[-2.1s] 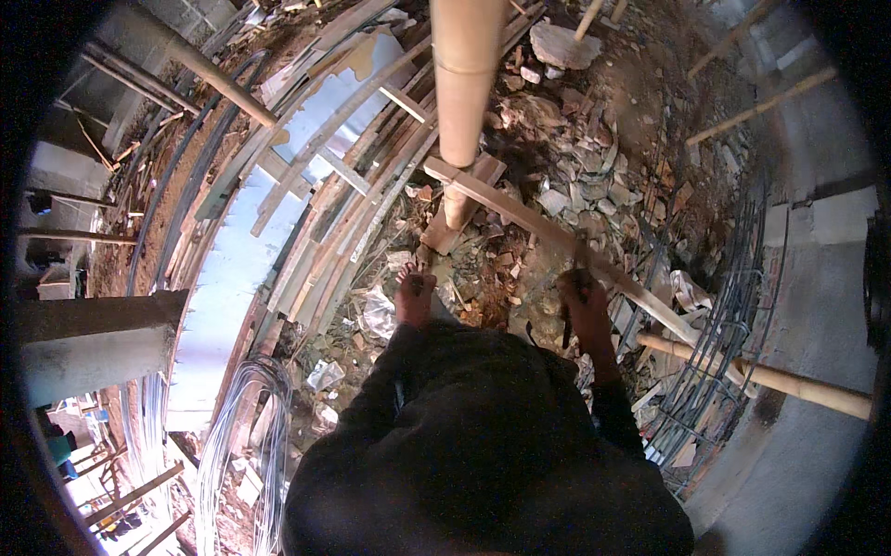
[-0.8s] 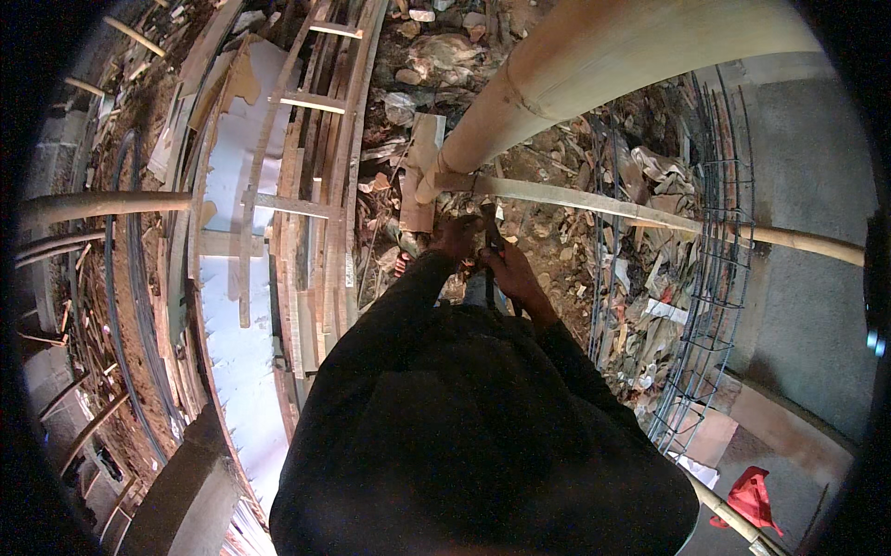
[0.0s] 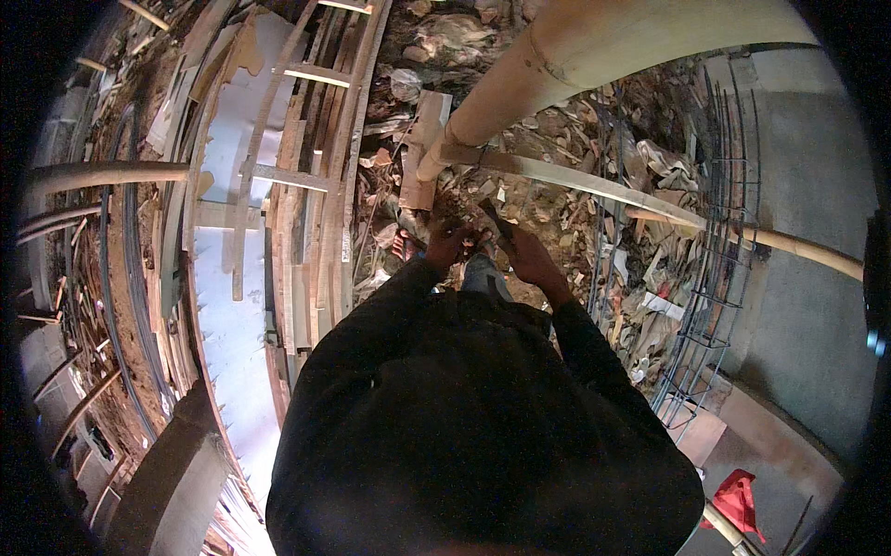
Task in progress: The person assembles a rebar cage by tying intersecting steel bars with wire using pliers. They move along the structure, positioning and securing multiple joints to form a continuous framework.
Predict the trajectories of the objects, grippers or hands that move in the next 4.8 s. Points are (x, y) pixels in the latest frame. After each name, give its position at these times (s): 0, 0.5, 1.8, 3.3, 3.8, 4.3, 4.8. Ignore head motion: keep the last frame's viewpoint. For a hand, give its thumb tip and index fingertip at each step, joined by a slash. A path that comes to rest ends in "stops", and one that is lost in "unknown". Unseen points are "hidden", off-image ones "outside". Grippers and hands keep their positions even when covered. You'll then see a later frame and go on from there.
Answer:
dark metal pliers: (501, 227) (491, 224) (529, 193) (558, 229) (371, 263) (487, 187) (605, 122)
left hand: (470, 227)/(471, 230) (469, 228)/(471, 224) (363, 225)/(362, 217) outside/(375, 2) outside outside (592, 16)/(588, 22)
right hand: (497, 239)/(499, 223) (491, 235)/(491, 217) (492, 199)/(510, 201) (493, 256)/(502, 264) (407, 257)/(400, 263) (409, 122)/(407, 126) (607, 117)/(606, 122)

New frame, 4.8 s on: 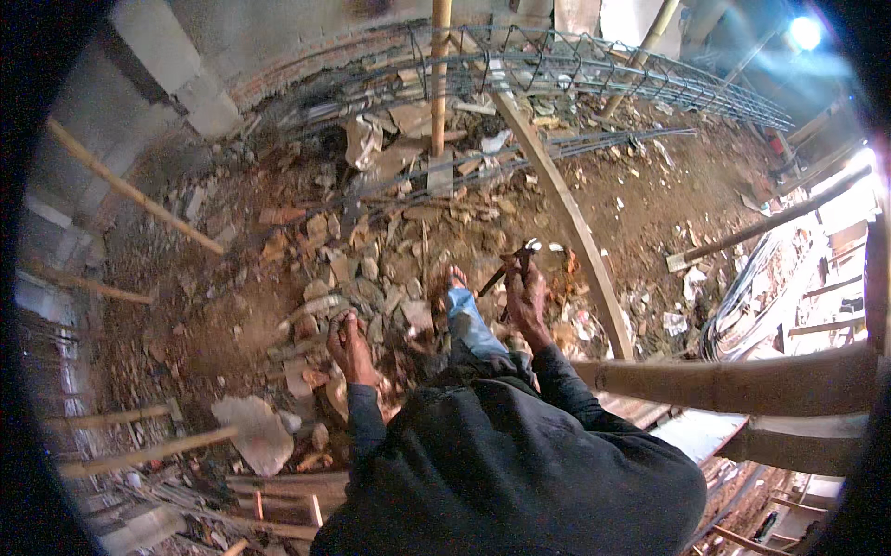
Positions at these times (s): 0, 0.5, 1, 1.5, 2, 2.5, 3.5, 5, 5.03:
dark metal pliers: (518, 263) (558, 101) (524, 115) (520, 137) (521, 111) stops
left hand: (347, 314)/(349, 312) (430, 166)/(433, 172) (452, 137)/(452, 142) (466, 108)/(468, 113) (458, 58)/(459, 55) (434, 47)/(451, 48) (437, 42)/(452, 53) (427, 69)/(440, 83) (427, 69)/(440, 83)
right hand: (514, 264)/(508, 259) (556, 99)/(550, 99) (528, 118)/(525, 117) (530, 144)/(536, 125) (460, 73)/(456, 68) (478, 63)/(473, 65) (564, 86)/(559, 85) (501, 117)/(517, 110) (500, 119)/(518, 112)

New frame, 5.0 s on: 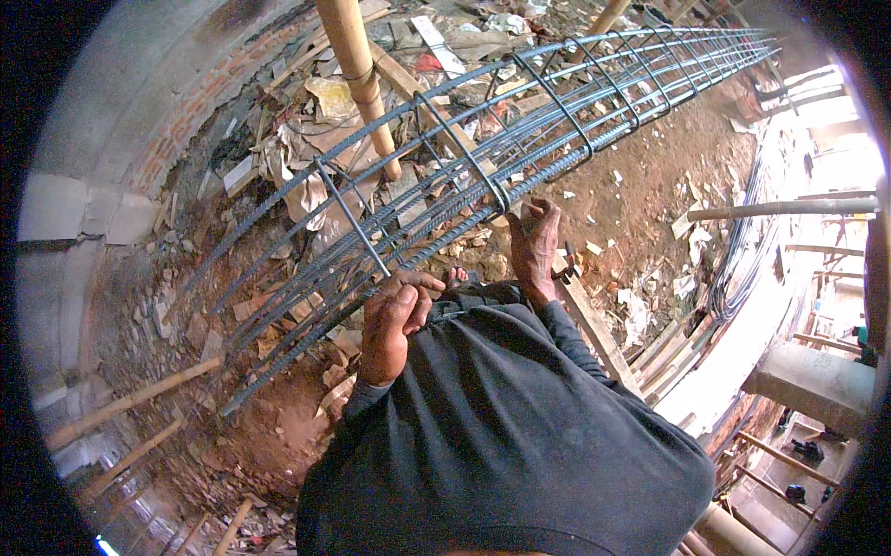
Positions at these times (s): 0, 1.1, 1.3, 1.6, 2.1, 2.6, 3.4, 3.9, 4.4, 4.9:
thin tie wire: hidden (451, 245) (520, 173) hidden hidden hidden hidden hidden hidden hidden
long ribbed steel rebar rod: hidden hidden hidden hidden (412, 194) (405, 196) (444, 163) (425, 176) (424, 180) (397, 198)
left hand: (407, 285)/(434, 284) (409, 309)/(386, 219) (310, 256)/(309, 230) (335, 249)/(331, 226) (360, 243)/(353, 223) (362, 235)/(362, 226) (345, 243)/(343, 233) (342, 232)/(340, 240) (354, 237)/(353, 243) (372, 233)/(363, 219)
right hand: (509, 216)/(534, 201) (452, 263)/(450, 256) (513, 196)/(508, 190) (447, 256)/(444, 241) (432, 258)/(434, 246) (435, 250)/(440, 243) (424, 244)/(425, 228) (425, 239)/(427, 221) (440, 240)/(437, 224) (448, 242)/(445, 232)

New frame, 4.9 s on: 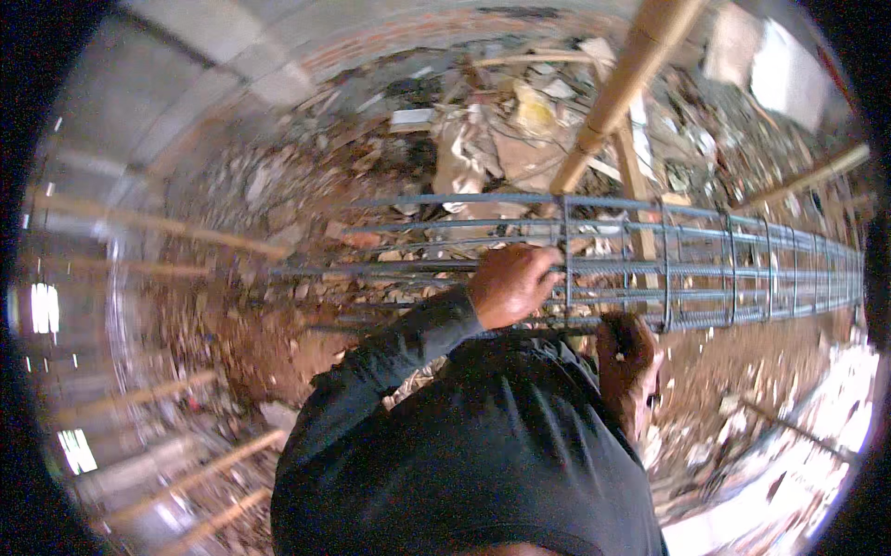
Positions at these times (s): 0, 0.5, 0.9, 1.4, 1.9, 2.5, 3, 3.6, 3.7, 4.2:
thin tie wire: hidden hidden hidden hidden hidden (559, 273) (573, 233) (563, 241) (566, 247) (567, 275)
long ribbed steel rebar rod: (592, 268) (474, 258) (595, 261) (603, 261) (609, 262) (603, 265) (651, 261) (653, 260) (654, 262) (599, 263)
left hand: (557, 281)/(553, 263) (564, 274)/(563, 263) (560, 268)/(562, 253) (535, 242)/(529, 227) (535, 237)/(531, 245) (549, 247)/(542, 250) (554, 249)/(549, 247) (558, 272)/(557, 249) (557, 271)/(556, 251) (558, 271)/(550, 261)
right hand: (603, 326)/(605, 317) (617, 301)/(618, 300) (590, 317)/(596, 311) (545, 289)/(556, 276) (535, 270)/(543, 253) (548, 303)/(560, 290) (575, 254)/(586, 236) (574, 242)/(574, 235) (577, 249)/(578, 242) (587, 308)/(584, 294)

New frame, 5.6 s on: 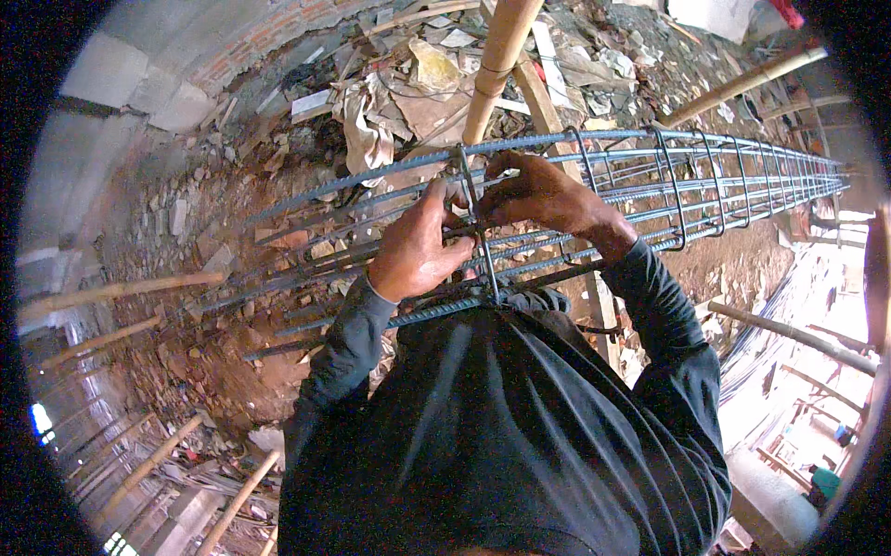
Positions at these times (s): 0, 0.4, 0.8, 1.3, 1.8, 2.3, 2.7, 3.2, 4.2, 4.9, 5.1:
long ribbed steel rebar rod: (471, 229) (475, 227) (473, 226) (466, 230) (462, 230) (477, 222) (475, 228) (475, 220) (475, 222) (502, 217) (502, 217)
left hand: (468, 242)/(451, 191) (469, 236)/(452, 190) (464, 235)/(452, 213) (484, 266)/(476, 253) (475, 261)/(470, 252) (461, 242)/(467, 221) (468, 245)/(454, 195) (491, 260)/(455, 193) (443, 285)/(427, 256) (396, 306)/(397, 274) (343, 284)/(322, 228)
right hand: (494, 212)/(482, 172) (494, 201)/(487, 191) (494, 201)/(500, 191) (500, 206)/(500, 197) (494, 215)/(492, 204) (502, 231)/(493, 220) (504, 238)/(500, 227) (515, 253)/(497, 234) (488, 217)/(512, 217) (628, 347)/(638, 337) (606, 347)/(626, 341)

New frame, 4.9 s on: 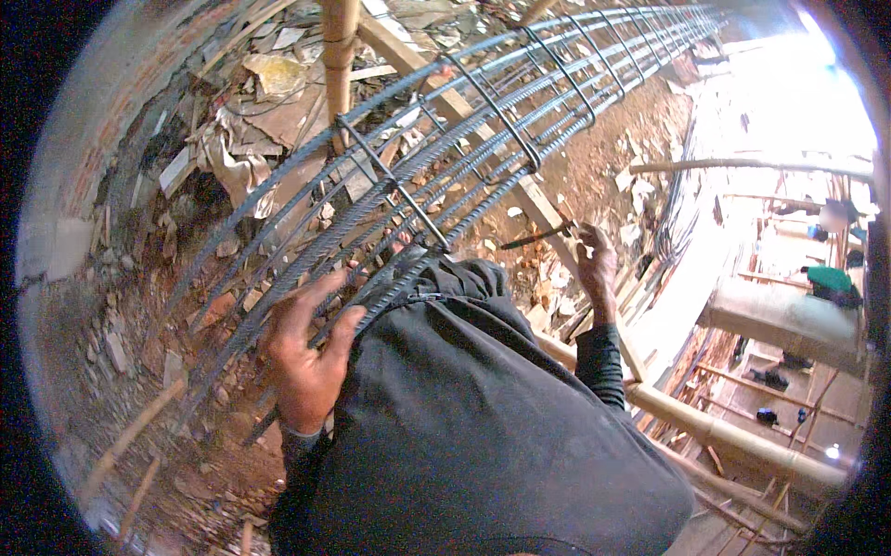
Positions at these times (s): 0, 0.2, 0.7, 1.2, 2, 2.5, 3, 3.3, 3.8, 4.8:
dark metal pliers: (547, 234) (547, 234) (547, 232) (622, 210) (470, 198) (418, 144) (419, 144) (415, 150) (417, 168) (410, 177)
left hand: (351, 310)/(335, 278) (289, 318)/(238, 272) (259, 318)/(202, 236) (248, 314)/(205, 236) (245, 310)/(209, 237) (253, 309)/(206, 238) (257, 306)/(207, 237) (255, 300)/(206, 241) (259, 292)/(207, 238) (259, 292)/(209, 237)
right hand: (582, 236)/(586, 224) (561, 246)/(576, 232) (562, 231)/(565, 218) (657, 211)/(664, 202) (519, 205)/(483, 177) (486, 103)/(454, 102) (488, 109)/(456, 96) (476, 116)/(448, 100) (461, 129)/(451, 112) (510, 132)/(434, 101)

